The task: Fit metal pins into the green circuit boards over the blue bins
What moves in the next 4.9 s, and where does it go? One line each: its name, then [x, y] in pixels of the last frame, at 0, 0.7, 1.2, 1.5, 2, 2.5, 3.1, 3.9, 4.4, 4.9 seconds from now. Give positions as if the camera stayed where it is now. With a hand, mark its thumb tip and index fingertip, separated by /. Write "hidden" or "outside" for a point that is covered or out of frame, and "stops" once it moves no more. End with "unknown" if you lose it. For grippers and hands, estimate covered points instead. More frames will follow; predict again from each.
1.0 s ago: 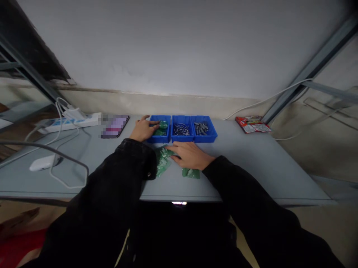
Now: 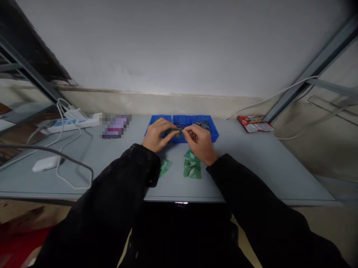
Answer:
left hand: [180, 132]/[179, 132] [180, 132]/[179, 133] [182, 134]/[179, 129] [182, 134]/[179, 128] [179, 130]/[174, 120] [175, 128]/[178, 128] [175, 131]/[179, 128] [175, 128]/[179, 127] [176, 129]/[179, 128] [178, 128]/[173, 125]
right hand: [185, 132]/[183, 136] [182, 136]/[181, 136] [184, 132]/[184, 135] [184, 133]/[184, 135] [182, 133]/[183, 133] [184, 130]/[190, 118] [184, 129]/[189, 121] [186, 128]/[187, 129] [190, 127]/[186, 129] [184, 129]/[188, 134]

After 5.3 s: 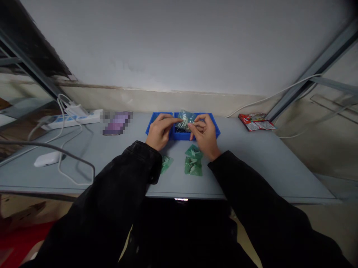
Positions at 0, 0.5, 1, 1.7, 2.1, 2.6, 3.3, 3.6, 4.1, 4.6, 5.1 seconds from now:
small green plastic bag of metal parts: [185, 120] [184, 124] [184, 125] [183, 125] [183, 125] [182, 127] [161, 117] [162, 122] stops
small green plastic bag of metal parts: [194, 167] [194, 167] [194, 167] [194, 167] [194, 167] [194, 167] [194, 167] [194, 167] [192, 164] [190, 164] [187, 133]
left hand: [173, 124]/[182, 121] [180, 127]/[182, 126] [180, 127]/[181, 126] [180, 127]/[181, 126] [180, 127]/[181, 126] [179, 125]/[179, 125] [154, 109]/[154, 110] [158, 118]/[156, 121] [163, 123]/[160, 123] [168, 121]/[167, 122] [182, 135]/[187, 126]
right hand: [188, 124]/[196, 123] [188, 123]/[192, 124] [188, 125]/[192, 126] [188, 124]/[192, 126] [188, 124]/[192, 126] [192, 125]/[189, 125] [189, 123]/[193, 131] [181, 155]/[185, 150] [191, 169]/[186, 160] [186, 161]/[189, 160] [188, 128]/[192, 132]

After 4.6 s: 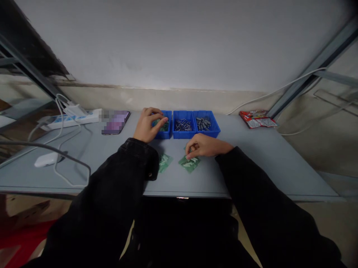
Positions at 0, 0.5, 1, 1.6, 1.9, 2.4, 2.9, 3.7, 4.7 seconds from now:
small green plastic bag of metal parts: [190, 162] [186, 131] [182, 129] [182, 128] [182, 128] [183, 125] stops
left hand: [167, 119]/[166, 120] [181, 133]/[186, 124] [181, 129]/[180, 129] [181, 130]/[179, 128] [181, 130]/[180, 128] [180, 128]/[176, 117] [175, 126]/[181, 123] [177, 125]/[179, 125] [179, 127]/[178, 121]
right hand: [186, 160]/[189, 159] [187, 127]/[191, 130] [188, 128]/[186, 129] [184, 136]/[186, 128] [184, 135]/[186, 129] [187, 126]/[192, 131] [187, 126]/[196, 126] [187, 128]/[187, 124] [187, 126]/[190, 127]

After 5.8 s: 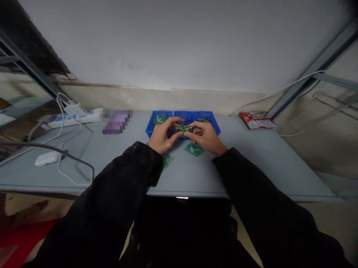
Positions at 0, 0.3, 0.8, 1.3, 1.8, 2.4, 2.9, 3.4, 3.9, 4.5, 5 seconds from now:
small green plastic bag of metal parts: [182, 129] [182, 130] [182, 130] [182, 130] [184, 128] [161, 113] [165, 119] stops
small green plastic bag of metal parts: [195, 149] [195, 149] [195, 149] [195, 149] [195, 149] [195, 149] [193, 150] [189, 149] [185, 133] [184, 135] [183, 130]
left hand: [183, 133]/[183, 121] [184, 133]/[182, 122] [184, 135]/[183, 126] [185, 134]/[182, 128] [179, 126]/[182, 125] [156, 112]/[157, 107] [159, 116]/[161, 119] [164, 116]/[165, 111] [183, 133]/[182, 135] [185, 137]/[184, 136] [183, 133]/[182, 126]
right hand: [184, 135]/[186, 132] [184, 133]/[186, 131] [184, 134]/[185, 135] [184, 133]/[186, 131] [188, 125]/[190, 126] [196, 119]/[196, 126] [183, 152]/[192, 146] [187, 153]/[187, 154] [189, 127]/[189, 129] [183, 138]/[188, 140] [182, 135]/[185, 137]

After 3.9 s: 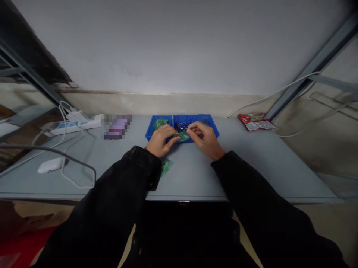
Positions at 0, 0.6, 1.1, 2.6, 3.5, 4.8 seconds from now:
small green plastic bag of metal parts: [183, 136] [183, 138] [182, 134] [181, 134] [161, 124] [161, 124]
small green plastic bag of metal parts: [167, 166] [167, 166] [167, 166] [167, 166] [165, 165] [178, 141]
left hand: [182, 136]/[181, 138] [184, 140]/[183, 139] [181, 136]/[181, 129] [184, 137]/[183, 135] [158, 129]/[158, 121] [171, 128]/[176, 129]
right hand: [188, 130]/[188, 132] [182, 140]/[187, 143] [181, 138]/[184, 140] [183, 136]/[185, 136] [166, 170]/[159, 159] [173, 145]/[174, 143]

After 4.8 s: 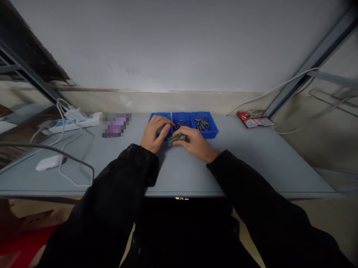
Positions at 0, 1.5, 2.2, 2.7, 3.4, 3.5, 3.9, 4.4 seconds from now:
small green plastic bag of metal parts: [177, 138] [180, 131] stops
left hand: [170, 126]/[175, 127] [180, 133]/[172, 138] [181, 134]/[180, 133] [180, 135]/[178, 136] [181, 136]/[178, 138] stops
right hand: [172, 143]/[173, 140] [182, 132]/[186, 135] [180, 136]/[183, 135] [181, 135]/[183, 134] [180, 137]/[182, 137] [180, 136]/[182, 137] [181, 136]/[187, 139] [181, 137]/[184, 137]

